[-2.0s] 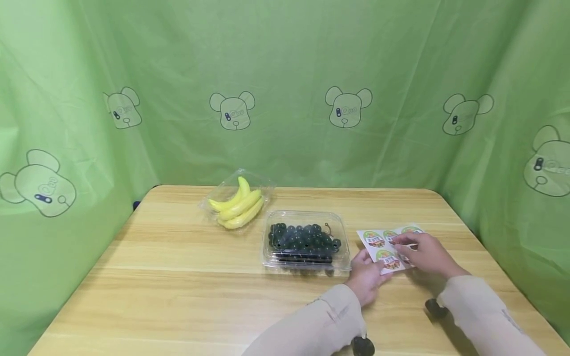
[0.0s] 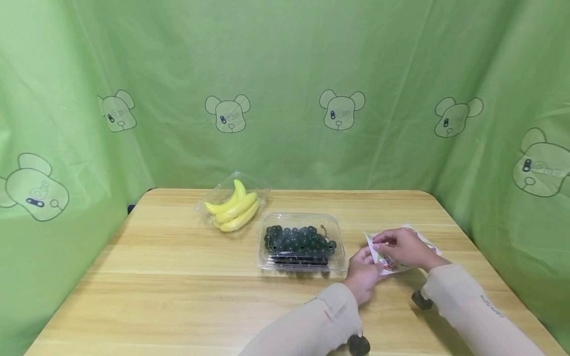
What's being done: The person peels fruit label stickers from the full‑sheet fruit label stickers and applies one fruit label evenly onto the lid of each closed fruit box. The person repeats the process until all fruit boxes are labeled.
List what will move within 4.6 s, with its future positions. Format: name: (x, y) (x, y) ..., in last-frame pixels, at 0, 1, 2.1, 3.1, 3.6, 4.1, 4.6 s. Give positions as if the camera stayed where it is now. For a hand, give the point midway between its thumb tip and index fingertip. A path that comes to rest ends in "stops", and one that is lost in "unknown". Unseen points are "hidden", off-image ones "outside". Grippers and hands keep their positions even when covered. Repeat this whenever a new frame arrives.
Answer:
right hand: (385, 244) (386, 243) (387, 242) (389, 238) (389, 236) (391, 235) (393, 233)

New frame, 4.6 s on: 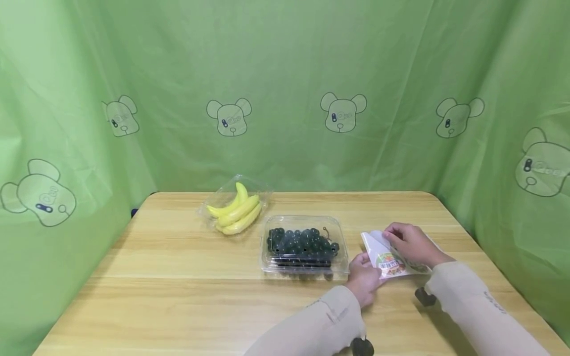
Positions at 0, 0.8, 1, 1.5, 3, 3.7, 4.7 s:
white sheet of fruit stickers: (398, 255) (399, 255) (399, 255) (400, 255) (405, 250) stops
round colorful fruit label: (382, 237) (383, 236) (383, 236) (385, 235) (392, 229) (397, 223) (406, 218)
left hand: (390, 262) (390, 263) (389, 263) (390, 263) (395, 256) (396, 252) (398, 252)
right hand: (396, 234) (398, 232) (399, 231) (401, 230) (411, 222) (418, 217) (430, 212)

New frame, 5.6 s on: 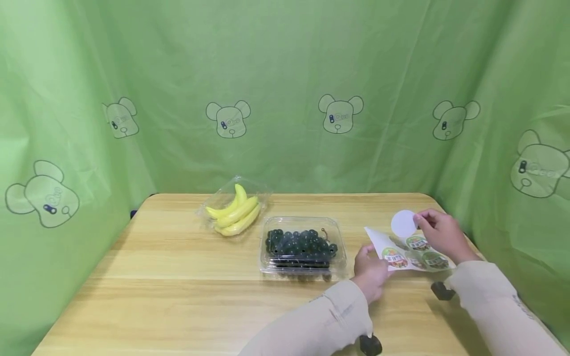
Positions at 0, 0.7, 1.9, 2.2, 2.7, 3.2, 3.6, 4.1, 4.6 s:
round colorful fruit label: (404, 223) (403, 226) (398, 221) (396, 220) (392, 222) stops
left hand: (395, 256) (395, 263) (395, 257) (394, 243) (391, 222) (390, 219) (387, 216) stops
right hand: (428, 217) (426, 220) (418, 222) (415, 223) (412, 225) (410, 227) (414, 222) stops

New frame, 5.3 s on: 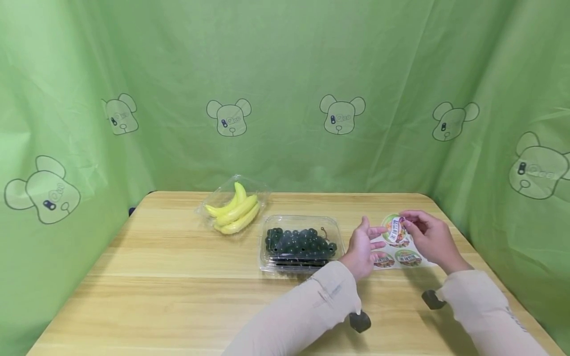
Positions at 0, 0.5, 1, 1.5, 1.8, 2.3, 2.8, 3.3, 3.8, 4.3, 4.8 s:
round colorful fruit label: (395, 229) (400, 236) (391, 227) (391, 226) (392, 224) (390, 223) (388, 224) (384, 224) (373, 222) (363, 222) (355, 222)
left hand: (389, 222) (393, 223) (387, 219) (392, 218) (393, 215) (391, 213) (395, 221) (388, 220) (377, 220) (365, 220) (358, 221)
right hand: (414, 219) (411, 222) (413, 218) (411, 221) (414, 217) (413, 221) (413, 223) (407, 221) (396, 221) (386, 221) (378, 222)

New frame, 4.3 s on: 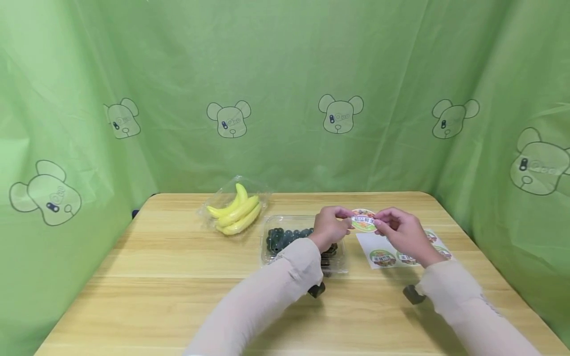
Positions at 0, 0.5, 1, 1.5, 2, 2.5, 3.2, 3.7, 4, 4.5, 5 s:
round colorful fruit label: (363, 221) (355, 221) (345, 225) (337, 227) (331, 228) (325, 230) (320, 232) (317, 233) (314, 233) stops
left hand: (366, 218) (358, 219) (348, 223) (341, 225) (336, 226) (329, 228) (323, 230) (321, 231) (318, 231) stops
right hand: (387, 220) (378, 221) (367, 224) (360, 226) (354, 227) (348, 228) (343, 229) (340, 230) (338, 230) (335, 230) (333, 231)

